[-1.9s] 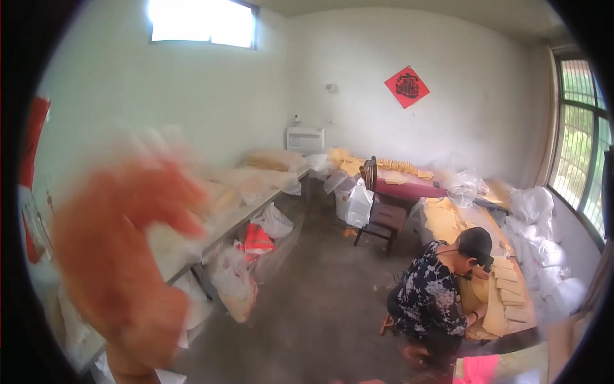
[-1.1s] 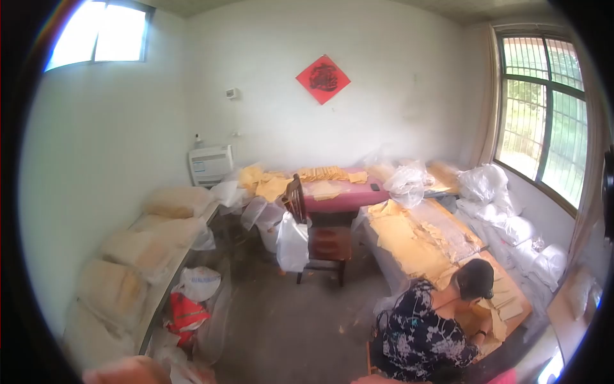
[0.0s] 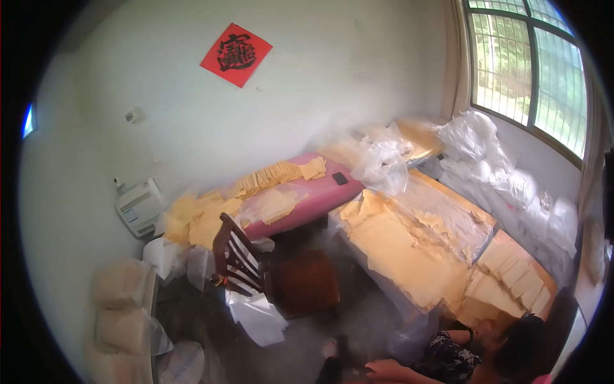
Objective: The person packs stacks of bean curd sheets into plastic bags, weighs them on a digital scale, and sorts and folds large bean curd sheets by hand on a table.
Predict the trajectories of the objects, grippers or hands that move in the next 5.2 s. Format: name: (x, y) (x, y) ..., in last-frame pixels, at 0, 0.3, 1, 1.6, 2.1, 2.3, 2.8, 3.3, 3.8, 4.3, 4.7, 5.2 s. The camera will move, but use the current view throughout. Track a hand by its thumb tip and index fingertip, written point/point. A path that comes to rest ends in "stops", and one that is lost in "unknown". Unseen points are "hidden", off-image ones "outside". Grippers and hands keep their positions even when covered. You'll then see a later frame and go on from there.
single large bean curd sheet: (405, 259) (405, 259) (405, 259) (402, 254) (404, 263) (396, 255) (394, 253) (377, 244) (394, 251) (395, 250) (387, 245) (388, 246)
left hand: (292, 373)/(288, 361) (294, 332)/(295, 326) (322, 284)/(322, 281) (376, 247)/(373, 243) (378, 242)/(375, 241) (376, 228)/(373, 227) (369, 228)/(368, 224) (360, 209)/(363, 211) (372, 219)/(371, 220) (391, 234)/(399, 226) (374, 224)/(371, 214) (376, 215)/(377, 216)
right hand: (368, 374)/(366, 367) (374, 335)/(374, 330) (382, 277)/(384, 279) (406, 273)/(407, 271) (400, 268)/(412, 262) (394, 262)/(403, 257) (397, 265)/(410, 257) (398, 272)/(398, 270) (431, 261)/(433, 260) (407, 258)/(415, 252) (406, 259)/(414, 252) (405, 252)/(414, 247)

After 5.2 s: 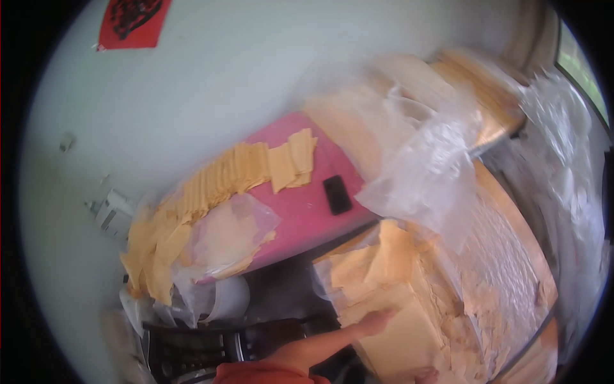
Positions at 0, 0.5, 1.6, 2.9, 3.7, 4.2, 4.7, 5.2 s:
single large bean curd sheet: (401, 341) (394, 361) (310, 103) (347, 145) (338, 152) (298, 138) (368, 121) (360, 134)
left hand: (389, 318)/(392, 314) (384, 358)/(399, 352) (296, 59)/(295, 43) (326, 125)/(327, 128) (344, 161)/(350, 162) (264, 93)/(262, 95) (366, 143)/(371, 130) (362, 197)/(371, 182)
right hand: (416, 376)/(434, 366) (419, 360)/(423, 350) (341, 134)/(340, 134) (360, 161)/(359, 159) (345, 132)/(342, 128) (345, 166)/(345, 173) (372, 184)/(374, 186) (347, 293)/(347, 294)

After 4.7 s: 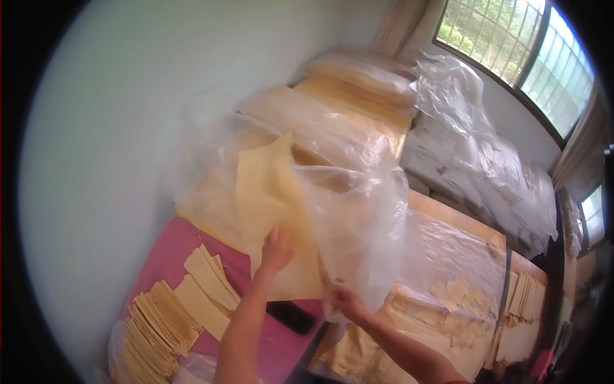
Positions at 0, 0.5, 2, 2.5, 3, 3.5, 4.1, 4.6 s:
single large bean curd sheet: (278, 221) (279, 248) stops
stack of large bean curd sheets: (422, 350) (422, 350) (471, 362) (480, 360) (479, 360) (479, 355) (470, 358) (472, 360)
left hand: (291, 251)/(288, 231) (329, 315)/(331, 299) (406, 370)/(403, 364) (412, 365)/(410, 361) (404, 359)/(407, 358) (405, 370)/(404, 361) (405, 375)/(402, 375) (414, 374)/(413, 374)
right hand: (330, 299)/(330, 296) (368, 379)/(366, 377) outside outside/(438, 376) (417, 375)/(418, 373) (422, 374)/(421, 372) outside outside

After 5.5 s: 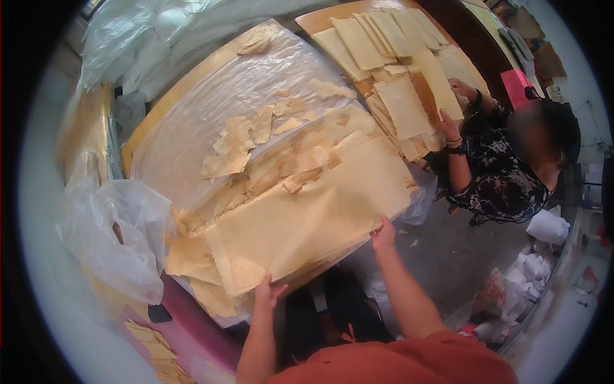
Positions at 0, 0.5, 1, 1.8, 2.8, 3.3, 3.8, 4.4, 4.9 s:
stack of large bean curd sheets: (307, 221) (314, 212) (309, 202) (333, 198) (222, 200) (196, 213) (212, 223) (206, 256) (180, 257)
left hand: (268, 274)/(273, 272) (339, 252)/(328, 233) (324, 208)/(324, 210) (361, 221)/(356, 197) (196, 257)/(184, 238) (199, 274)/(190, 248) (157, 268)/(161, 251) (95, 310)/(98, 291) (91, 323)/(90, 307)
right hand: (382, 216)/(379, 215) (366, 206)/(366, 209) (382, 214)/(380, 214) (364, 209)/(367, 197) (269, 263)/(276, 259) (194, 292)/(177, 225) (271, 234)/(266, 216) (342, 235)/(340, 234) (247, 286)/(247, 268)

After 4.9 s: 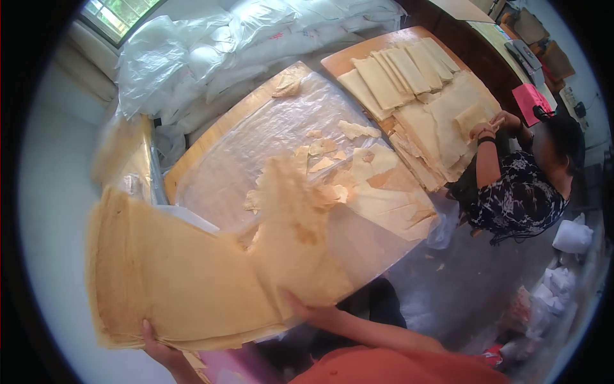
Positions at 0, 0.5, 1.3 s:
stack of large bean curd sheets: (235, 274) (185, 271) (140, 276)
left hand: (143, 323)/(141, 310) (182, 324)/(165, 312) (169, 354)/(154, 323)
right hand: (290, 299)/(290, 285) (195, 343)/(189, 334) (159, 352)/(122, 340)

